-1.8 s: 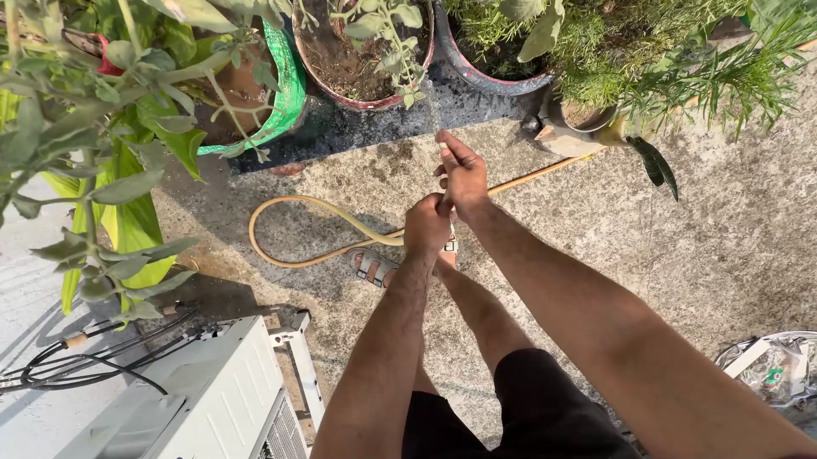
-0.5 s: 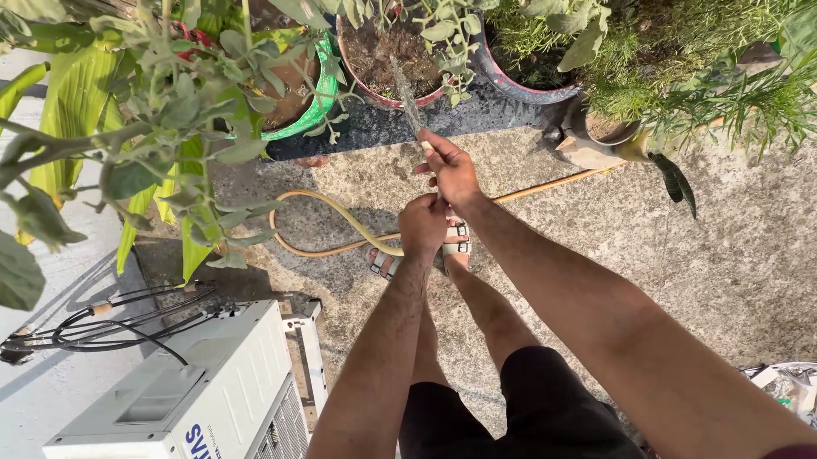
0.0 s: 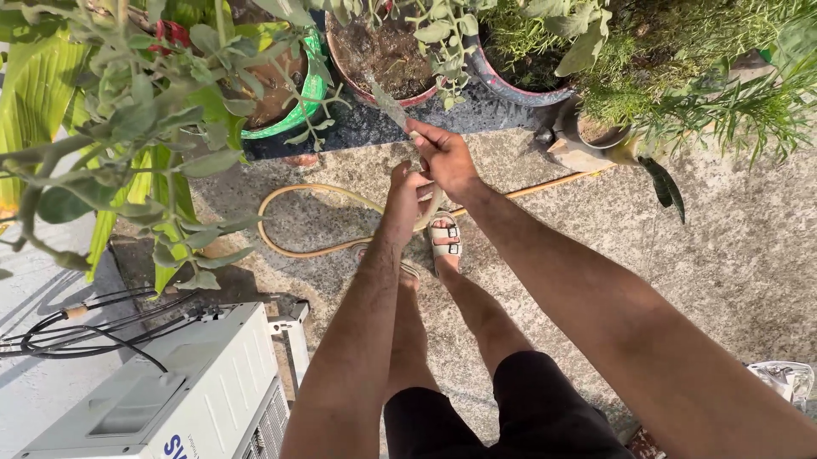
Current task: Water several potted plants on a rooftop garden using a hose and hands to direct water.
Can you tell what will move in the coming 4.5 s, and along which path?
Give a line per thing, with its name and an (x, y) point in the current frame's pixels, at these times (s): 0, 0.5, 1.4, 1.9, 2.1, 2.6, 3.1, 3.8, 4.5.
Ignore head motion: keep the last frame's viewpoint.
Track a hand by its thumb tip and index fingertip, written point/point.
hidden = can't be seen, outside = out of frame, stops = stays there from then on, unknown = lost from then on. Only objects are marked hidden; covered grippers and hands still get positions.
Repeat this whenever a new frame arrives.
yellow garden hose: (364, 201) (353, 185) (364, 187) (372, 218) (371, 221) (374, 219) (375, 216) (376, 225) (439, 274)
left hand: (420, 172)/(414, 162) (393, 122)/(408, 122) (418, 135)/(427, 130) (447, 192)/(451, 206) (446, 192)/(448, 201) (452, 195)/(455, 202) (451, 196)/(454, 205) (442, 201)/(444, 205) (531, 269)/(508, 278)
right hand: (416, 141)/(407, 124) (407, 133)/(401, 113) (430, 139)/(430, 118) (437, 142)/(429, 129) (431, 145)/(424, 131) (444, 145)/(438, 133) (450, 143)/(446, 130) (433, 150)/(430, 139) (646, 151)/(637, 128)

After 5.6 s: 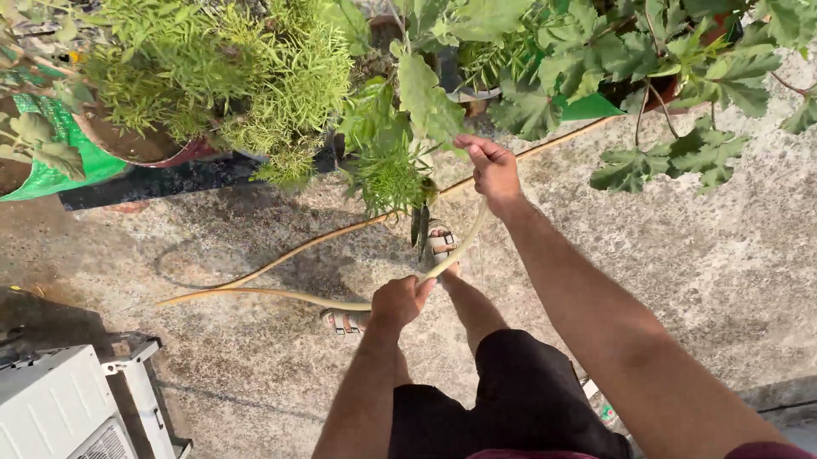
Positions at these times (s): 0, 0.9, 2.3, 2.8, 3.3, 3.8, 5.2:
yellow garden hose: (325, 302) (411, 224) (415, 233) (405, 248) (405, 250) (403, 252) (399, 260)
left hand: (433, 283)/(415, 294) (490, 204)/(492, 212) (497, 209)/(491, 219) (477, 218)/(472, 227) (463, 218)/(460, 226) (458, 220)/(458, 228) (461, 229)/(459, 236)
right hand: (470, 148)/(458, 142) (472, 136)/(459, 130) (500, 141)/(488, 132) (471, 156)/(463, 140) (450, 158)/(442, 138) (448, 162)/(441, 143) (452, 175)/(442, 157)

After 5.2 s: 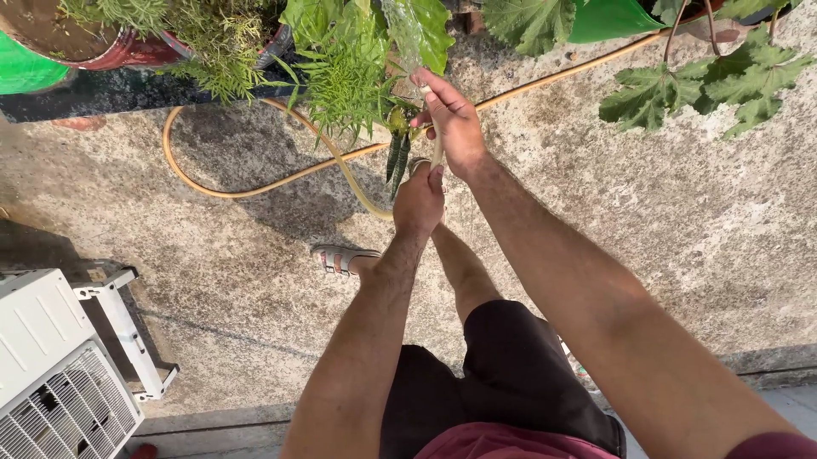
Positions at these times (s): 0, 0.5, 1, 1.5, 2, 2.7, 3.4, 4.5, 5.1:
yellow garden hose: (363, 198) (360, 202) (346, 247) (302, 304) (294, 357) (289, 359) (384, 290) (442, 161) (437, 162)
left hand: (439, 167)/(437, 177) (436, 172)/(434, 180) (436, 298)/(421, 293) (389, 362)/(382, 358) (384, 412)/(381, 402) (389, 424)/(373, 404) (489, 309)/(482, 313) (500, 135)/(504, 130) (493, 134)/(499, 131)
right hand: (429, 96)/(419, 72) (424, 103)/(416, 75) (476, 198)/(467, 185) (468, 286)/(462, 270) (473, 343)/(468, 324) (448, 342)/(444, 319) (510, 217)/(498, 205) (457, 103)/(442, 101) (452, 96)/(438, 96)

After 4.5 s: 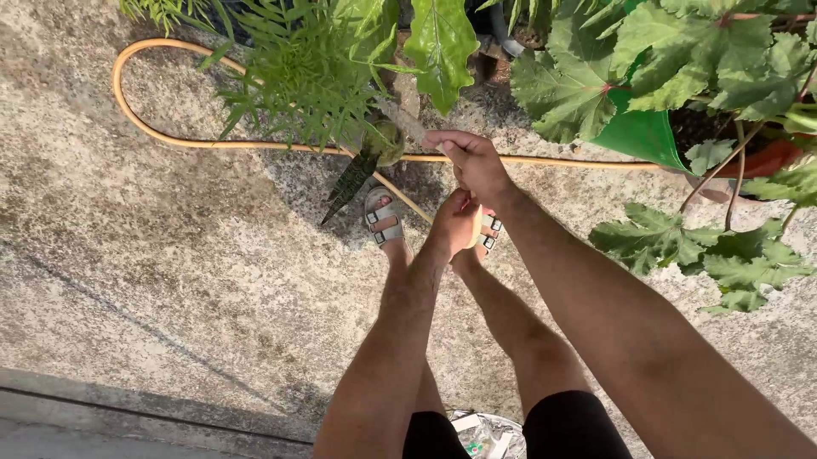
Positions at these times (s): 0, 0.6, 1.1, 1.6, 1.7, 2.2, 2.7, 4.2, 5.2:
yellow garden hose: (406, 200) (399, 199) (401, 201) (397, 210) (394, 212) (384, 199) (291, 129) (192, 87) (193, 75)
left hand: (479, 198)/(486, 194) (473, 194)/(480, 194) (471, 195)/(479, 197) (496, 194)/(500, 190) (502, 193)/(505, 195) (487, 175)/(484, 181) (447, 159)/(442, 174) (460, 104)/(476, 84) (507, 101)/(516, 87)
right hand: (447, 145)/(431, 136) (444, 136)/(428, 128) (443, 137)/(428, 129) (533, 122)/(526, 99) (544, 125)/(538, 102) (548, 108)/(547, 81) (523, 102)/(531, 74) (539, 50)/(565, 23) (575, 17)/outside

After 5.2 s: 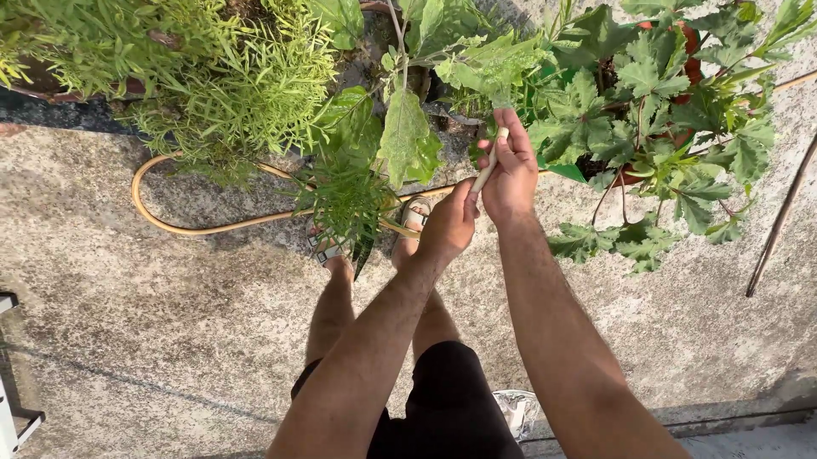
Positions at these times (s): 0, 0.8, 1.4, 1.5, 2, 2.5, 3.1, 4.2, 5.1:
yellow garden hose: (274, 218) (281, 216) (287, 218) (288, 217) (286, 220) (278, 238) (470, 325) (654, 434) outside
left hand: (474, 193)/(477, 179) (478, 195)/(478, 194) (497, 190)/(495, 192) (499, 188)/(496, 188) (508, 195)/(505, 193) (491, 231)/(486, 233) (608, 353)/(584, 344) (614, 448)/(617, 445) outside/(816, 403)
right hand: (502, 141)/(509, 110) (506, 146)/(518, 117) (522, 144)/(530, 113) (526, 139)/(534, 111) (531, 145)/(541, 119) (491, 183)/(491, 154) (662, 272)/(654, 252) (754, 353)/(732, 346) outside

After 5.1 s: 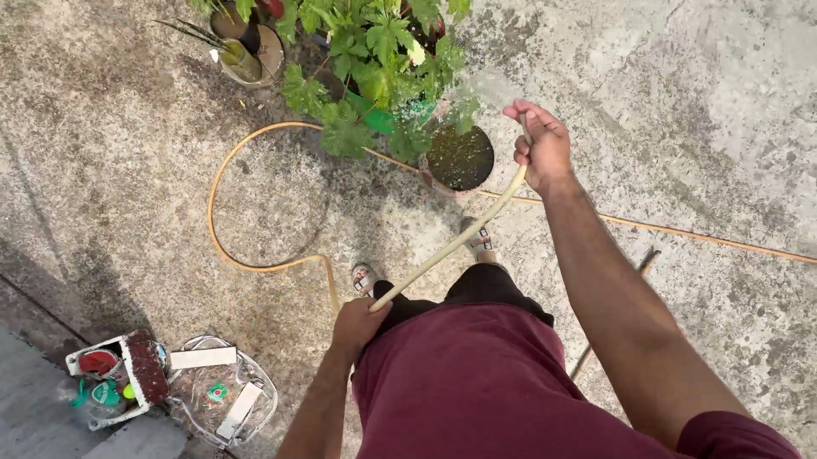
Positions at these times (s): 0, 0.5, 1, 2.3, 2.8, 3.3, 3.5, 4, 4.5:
yellow garden hose: (415, 274) (560, 209) (553, 160) outside outside outside outside outside outside
left hand: (392, 306)/(383, 314) (575, 255)/(573, 248) (612, 77)/(609, 82) unknown
right hand: (522, 116)/(507, 108) (535, 40)/(516, 44) (576, 28)/(553, 34) outside outside outside outside outside outside

